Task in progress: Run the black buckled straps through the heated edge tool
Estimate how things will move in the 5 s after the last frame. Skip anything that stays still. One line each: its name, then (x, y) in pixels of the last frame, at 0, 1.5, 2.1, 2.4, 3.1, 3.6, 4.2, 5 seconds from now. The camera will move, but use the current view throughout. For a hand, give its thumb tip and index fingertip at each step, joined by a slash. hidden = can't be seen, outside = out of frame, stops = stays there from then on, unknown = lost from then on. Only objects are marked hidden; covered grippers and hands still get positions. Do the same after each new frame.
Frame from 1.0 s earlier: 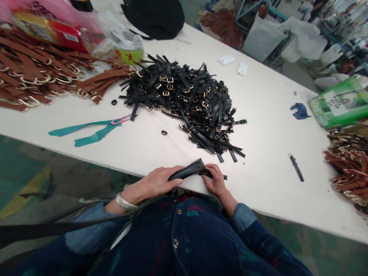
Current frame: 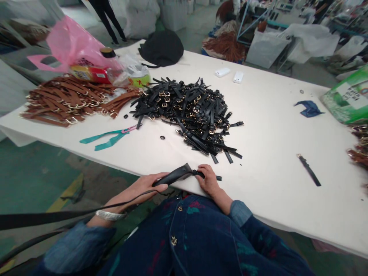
black corded edge tool: (174, 176) (180, 173) (185, 175) (194, 171) (194, 171) (191, 170) (184, 166) hidden
black buckled strap: (205, 175) (210, 175) (214, 175) (214, 175) (214, 175) (214, 175) (290, 155) (329, 162)
left hand: (168, 183)/(173, 174) (176, 184)/(181, 175) (182, 182)/(184, 173) (187, 180)/(190, 171) (189, 177)/(190, 169) (186, 179)/(187, 171) (179, 175)/(179, 167) unknown
right hand: (198, 175)/(196, 171) (205, 178)/(206, 170) (205, 178)/(206, 165) (205, 178)/(207, 164) (205, 178)/(206, 164) (205, 178)/(205, 171) (287, 157)/(291, 156) (225, 162)/(224, 165)

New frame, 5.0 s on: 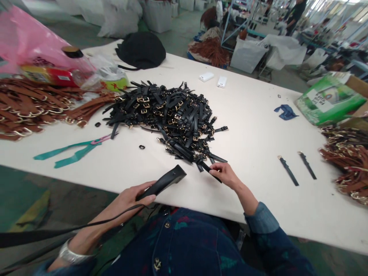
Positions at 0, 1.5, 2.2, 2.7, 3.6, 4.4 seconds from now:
black buckled strap: (209, 169) (205, 184) (205, 183) stops
right hand: (210, 171)/(209, 174) (197, 183)/(197, 179) (199, 183)/(198, 178) (197, 181)/(197, 183) (196, 182)/(195, 177) (201, 179)/(197, 177)

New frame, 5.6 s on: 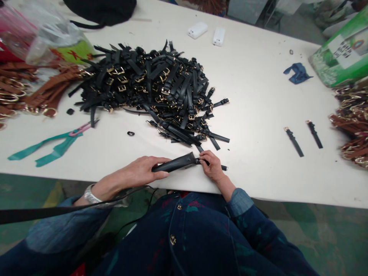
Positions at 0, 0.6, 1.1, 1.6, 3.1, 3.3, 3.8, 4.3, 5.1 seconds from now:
black corded edge tool: (175, 163) (173, 162) (172, 163) (178, 161) (170, 164) (174, 164) (173, 162) (174, 166) (175, 174)
left hand: (169, 174)/(174, 163) (167, 172)/(172, 161) (165, 174)/(171, 163) (169, 171)/(174, 160) (162, 175)/(168, 163) (165, 176)/(172, 164) (165, 175)/(165, 167) unknown
right hand: (202, 161)/(198, 161) (202, 161)/(198, 161) (201, 161)/(198, 161) (201, 161)/(198, 161) (201, 161)/(198, 161) (201, 161)/(198, 161) (200, 164)/(195, 161) (196, 166)/(194, 168) (194, 162)/(195, 164)

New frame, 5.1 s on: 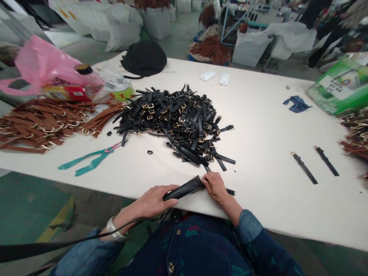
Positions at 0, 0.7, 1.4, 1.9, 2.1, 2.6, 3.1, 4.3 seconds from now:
black corded edge tool: (185, 189) (180, 191) (178, 193) (174, 196) (177, 195) (181, 194) (186, 190) (184, 193)
pile of black buckled straps: (175, 119) (167, 115) (164, 113) (160, 115) (160, 116) (159, 118) (168, 119) (168, 119)
left hand: (178, 201)/(182, 189) (171, 206)/(178, 192) (172, 206)/(179, 190) (173, 206)/(179, 195) (171, 210)/(178, 195) (174, 209)/(177, 193) (180, 203)/(182, 186) (178, 204)/(182, 188)
right hand: (203, 180)/(203, 182) (189, 141)/(198, 123) (158, 131)/(172, 121) (149, 185)/(141, 164) (155, 171)/(145, 160) (184, 152)/(177, 146) (208, 186)/(205, 181) (210, 185)/(206, 185)

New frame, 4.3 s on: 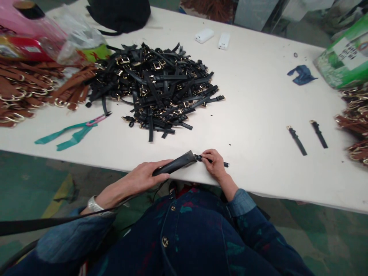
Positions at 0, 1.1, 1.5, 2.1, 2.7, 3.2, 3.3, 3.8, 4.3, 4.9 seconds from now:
black corded edge tool: (176, 164) (177, 159) (183, 158) (183, 157) (181, 159) (176, 159) (175, 163) (182, 161) (182, 159) (184, 159)
left hand: (170, 174)/(174, 161) (171, 170)/(174, 158) (177, 168)/(180, 156) (178, 168)/(180, 157) (175, 169)/(178, 159) (169, 171)/(172, 159) (169, 173)/(174, 161) (177, 170)/(181, 161) (176, 167)/(180, 157) (179, 167)/(183, 158)
right hand: (203, 158)/(200, 158) (203, 158)/(200, 158) (204, 158)/(201, 157) (206, 160)/(203, 157) (206, 161)/(204, 158) (205, 164)/(202, 164) (205, 165)/(202, 165) (206, 166)/(205, 162) stops

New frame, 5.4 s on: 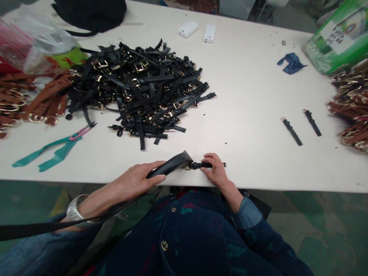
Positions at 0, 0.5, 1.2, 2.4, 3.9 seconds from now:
black corded edge tool: (171, 165) (171, 169) (171, 171) (184, 165) (220, 158)
left hand: (165, 175)/(169, 163) (165, 181)/(169, 169) (165, 184)/(169, 170) (177, 175)/(181, 164) (214, 164)/(214, 156)
right hand: (203, 168)/(202, 163) (198, 164)/(199, 168) (204, 163)/(202, 166) (205, 170)/(203, 165) (200, 178)/(198, 168)

